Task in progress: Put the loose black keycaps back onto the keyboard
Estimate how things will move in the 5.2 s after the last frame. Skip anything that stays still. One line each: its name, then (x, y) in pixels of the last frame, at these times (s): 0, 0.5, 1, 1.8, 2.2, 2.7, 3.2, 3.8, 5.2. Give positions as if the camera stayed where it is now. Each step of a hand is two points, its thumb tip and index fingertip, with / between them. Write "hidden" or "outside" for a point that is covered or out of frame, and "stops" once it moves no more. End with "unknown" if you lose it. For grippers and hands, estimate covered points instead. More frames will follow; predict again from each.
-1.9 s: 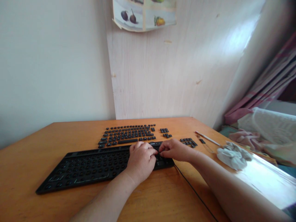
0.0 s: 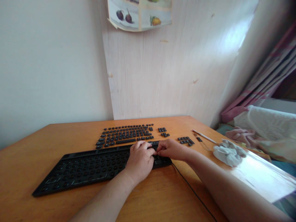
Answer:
small black keycap: (190, 145) (190, 145) (190, 145) (190, 145) (190, 145) (190, 144) (189, 146) (182, 148) (182, 148)
left hand: (151, 156)/(158, 156) (148, 154)/(155, 150) stops
right hand: (160, 155)/(160, 155) (165, 151)/(159, 153) (166, 154)/(157, 157) (170, 147)/(164, 148) (191, 136)/(189, 137) (193, 143)/(195, 146) (188, 146)/(193, 148) (187, 149)/(188, 149) (185, 147)/(185, 148)

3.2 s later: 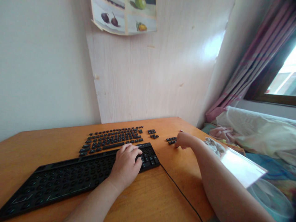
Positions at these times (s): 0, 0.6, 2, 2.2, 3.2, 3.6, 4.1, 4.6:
small black keycap: (176, 147) (170, 149) (170, 149) (170, 149) (169, 149) (168, 149) (166, 147) (152, 153)
right hand: (176, 147)/(180, 148) (175, 149)/(176, 149) (173, 147)/(173, 149) (173, 148)/(172, 148) (172, 149)/(171, 150) (171, 150)/(171, 150) (169, 149)/(169, 149) (155, 155)/(154, 154)

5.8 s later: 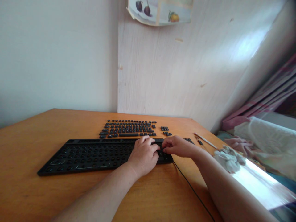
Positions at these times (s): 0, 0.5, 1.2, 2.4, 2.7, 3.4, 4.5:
left hand: (156, 153)/(161, 151) (156, 152)/(161, 149) (156, 154)/(163, 150) (153, 149)/(158, 144) (152, 148)/(157, 143) (151, 148)/(157, 144) (153, 148)/(157, 146)
right hand: (166, 151)/(165, 151) (166, 152)/(165, 151) (166, 152)/(166, 151) (172, 149)/(164, 151) (172, 150)/(164, 151) (172, 148)/(165, 150) (192, 134)/(191, 136)

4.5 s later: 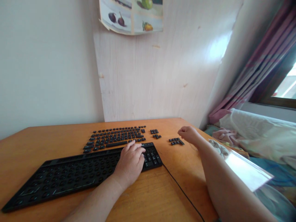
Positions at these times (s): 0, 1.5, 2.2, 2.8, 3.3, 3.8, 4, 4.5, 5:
small black keycap: (182, 144) (182, 144) (182, 142) (176, 134) (156, 147) (154, 150) stops
right hand: (180, 134)/(180, 136) (183, 141)/(183, 141) (182, 143)/(182, 142) (178, 137)/(175, 134) (159, 151)/(156, 148) (157, 151)/(155, 151) stops

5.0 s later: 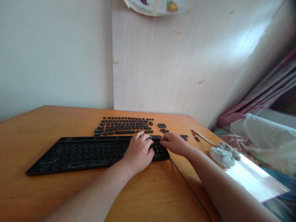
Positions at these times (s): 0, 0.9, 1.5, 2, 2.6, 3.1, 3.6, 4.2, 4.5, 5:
left hand: (152, 149)/(154, 145) (152, 149)/(154, 145) (152, 150)/(154, 145) (152, 150)/(154, 145) (152, 150)/(154, 145) (152, 149)/(154, 145) (156, 152)/(157, 143) (158, 154)/(158, 148) stops

